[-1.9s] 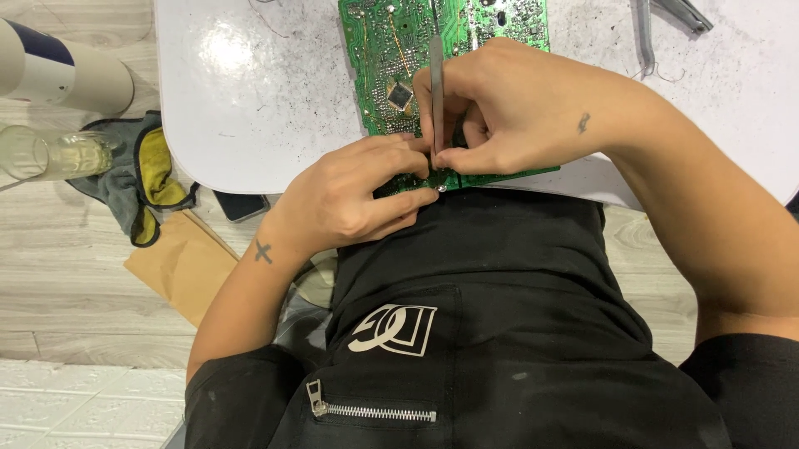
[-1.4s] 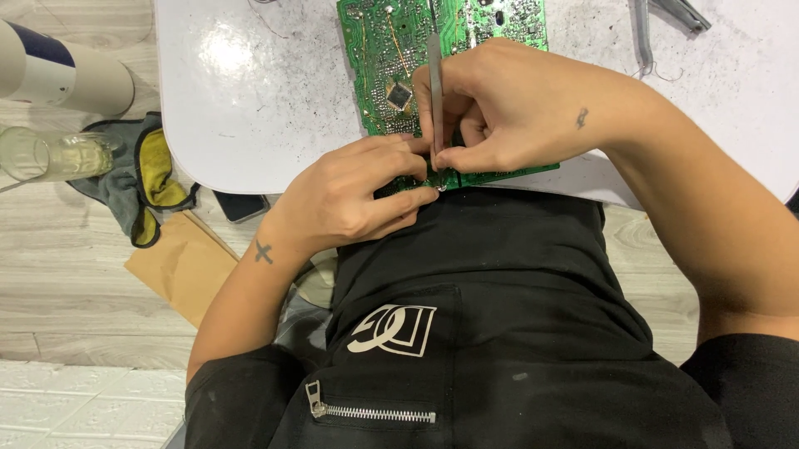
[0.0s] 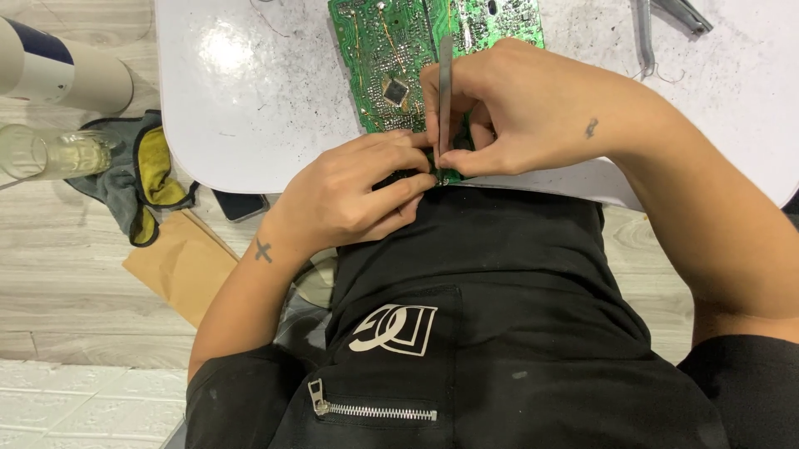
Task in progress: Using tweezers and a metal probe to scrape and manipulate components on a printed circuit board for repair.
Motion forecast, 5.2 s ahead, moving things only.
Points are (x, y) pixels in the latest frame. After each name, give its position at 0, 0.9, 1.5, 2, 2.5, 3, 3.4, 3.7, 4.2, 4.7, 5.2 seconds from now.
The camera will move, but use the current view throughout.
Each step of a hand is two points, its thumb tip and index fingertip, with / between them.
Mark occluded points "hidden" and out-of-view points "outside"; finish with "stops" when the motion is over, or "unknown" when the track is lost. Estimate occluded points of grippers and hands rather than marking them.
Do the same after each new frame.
metal tweezers: (444, 102) (442, 103) (442, 111) (457, 122) (466, 120) (464, 118) (457, 120) (447, 117) (446, 132) (553, 201) (568, 168)
left hand: (419, 190)/(423, 178) (415, 187)/(420, 179) (417, 187)/(424, 175) (419, 184)/(425, 169) (416, 185)/(422, 170) (415, 187)/(421, 172) (417, 187)/(419, 173) (416, 184)/(423, 172) (421, 191)/(423, 173) (465, 202)/(467, 178) (476, 195)/(469, 163)
right hand: (460, 167)/(448, 146) (458, 165)/(446, 143) (455, 167)/(446, 141) (457, 174)/(443, 167) (463, 170)/(447, 161) (461, 169)/(448, 159) (460, 169)/(447, 163) (445, 168)/(445, 155) (439, 170)/(431, 154) (494, 186)/(506, 181) (505, 166)/(509, 155)

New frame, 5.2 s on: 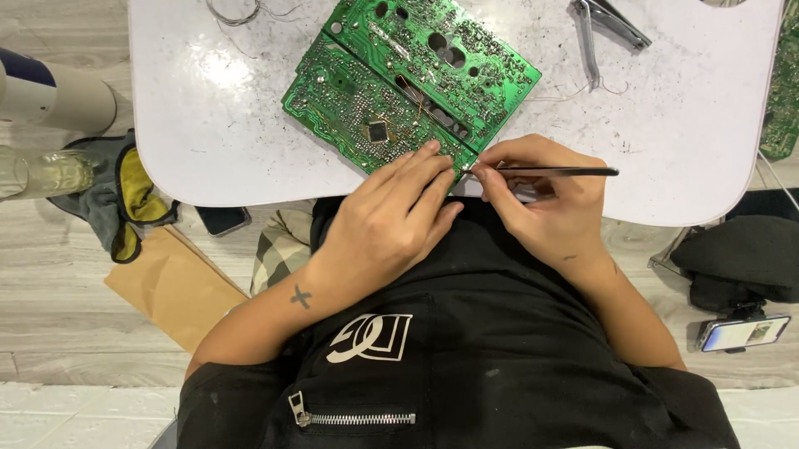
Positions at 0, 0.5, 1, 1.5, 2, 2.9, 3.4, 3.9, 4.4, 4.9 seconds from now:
green printed circuit board: (412, 91) (410, 93) (419, 100) (422, 111) (397, 105) (412, 96) (415, 94) (423, 87) stops
metal tweezers: (543, 172) (569, 161) (498, 152) (441, 166) (360, 90) (365, 99) (350, 100) (333, 54) (334, 55) (339, 56)
left hand: (453, 199)/(446, 168) (443, 206)/(443, 178) (411, 203)/(406, 198) (349, 185)/(338, 180) (297, 142)/(296, 90) (316, 143)/(309, 99) (316, 142)/(308, 94) (325, 140)/(310, 100) stops
right hand: (482, 170)/(486, 159) (499, 182)/(505, 164) (451, 196)/(451, 182) (410, 191)/(389, 185) (352, 130)/(326, 121) (359, 135)/(330, 133) (343, 134)/(327, 127) (323, 108)/(321, 96) (331, 105)/(328, 98) (331, 112)/(325, 94)

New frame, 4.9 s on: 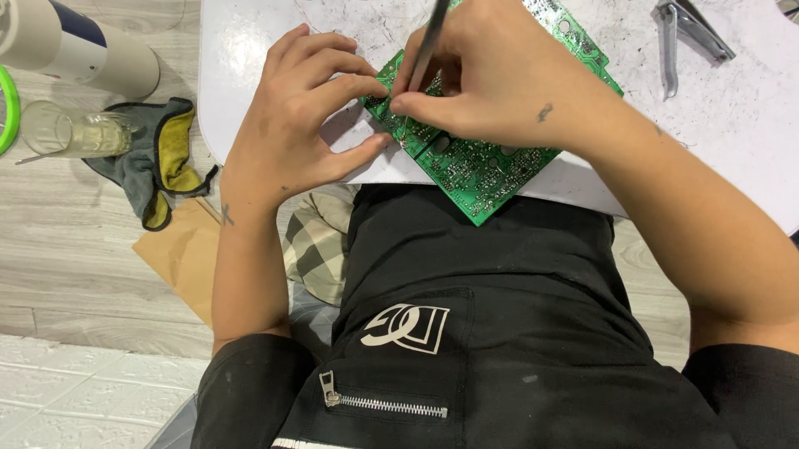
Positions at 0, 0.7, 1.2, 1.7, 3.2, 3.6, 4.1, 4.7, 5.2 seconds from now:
left hand: (383, 137)/(381, 97) (383, 136)/(381, 97) (382, 137)/(376, 99) (385, 138)/(379, 99) (385, 140)/(380, 102) (387, 140)/(381, 102) (388, 139)/(380, 102) (389, 138)/(382, 104) (403, 145)/(397, 130)
right hand: (406, 108)/(402, 90) (406, 120)/(406, 102) (400, 120)/(398, 106) (407, 111)/(416, 107) (407, 117)/(419, 111) (408, 114)/(431, 111) (407, 111)/(420, 107) (417, 115)/(409, 94) (419, 110)/(416, 95)

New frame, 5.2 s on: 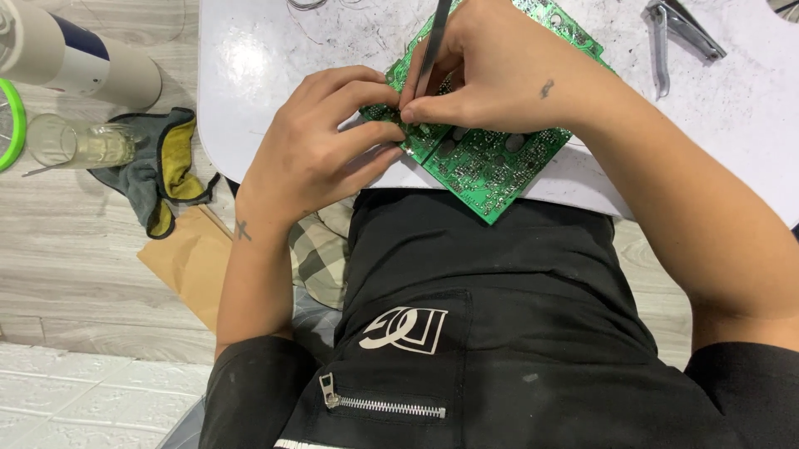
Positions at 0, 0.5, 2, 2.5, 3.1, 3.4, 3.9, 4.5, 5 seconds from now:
green printed circuit board: (493, 92) (499, 92) (497, 92) (500, 94) (498, 95) (498, 94) (498, 84) (514, 87) (504, 82)
metal tweezers: (429, 60) (434, 58) (457, 81) (450, 87) (447, 86) (448, 82) (439, 78) (451, 64) (444, 71)
left hand: (398, 149)/(391, 134) (408, 150)/(399, 139) (404, 161)/(402, 136) (401, 157)/(401, 138) (403, 157)/(396, 139) (403, 159)/(399, 137) (403, 157)/(395, 136) (407, 144)/(416, 132) (408, 142)/(407, 133)
right hand: (413, 114)/(409, 99) (415, 119)/(411, 99) (431, 141)/(413, 118) (426, 142)/(418, 118) (429, 137)/(420, 124) (428, 136)/(422, 120) (424, 132)/(415, 117) (394, 115)/(457, 123) (415, 127)/(430, 119)

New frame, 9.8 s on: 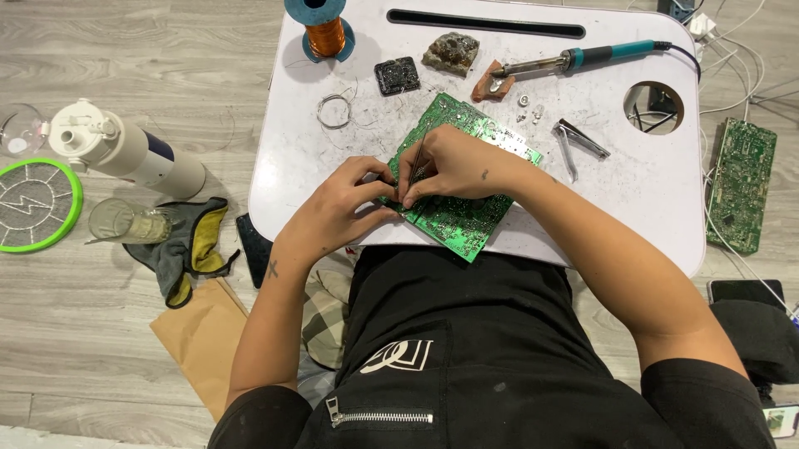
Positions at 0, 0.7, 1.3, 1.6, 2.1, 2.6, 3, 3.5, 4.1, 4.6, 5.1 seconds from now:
metal tweezers: (413, 168) (408, 164) (411, 163) (409, 165) (408, 170) (411, 169) (408, 156) (414, 156) (409, 155) (405, 156) (444, 95)
right hand: (401, 202)/(411, 198) (386, 207)/(432, 196) (394, 202)/(405, 193) (396, 204)/(403, 196) (398, 207)/(408, 200) (395, 205)/(406, 196) (393, 202)/(403, 190) (397, 203)/(398, 193) (392, 203)/(409, 188) (394, 197)/(399, 185) (417, 145)/(418, 133)

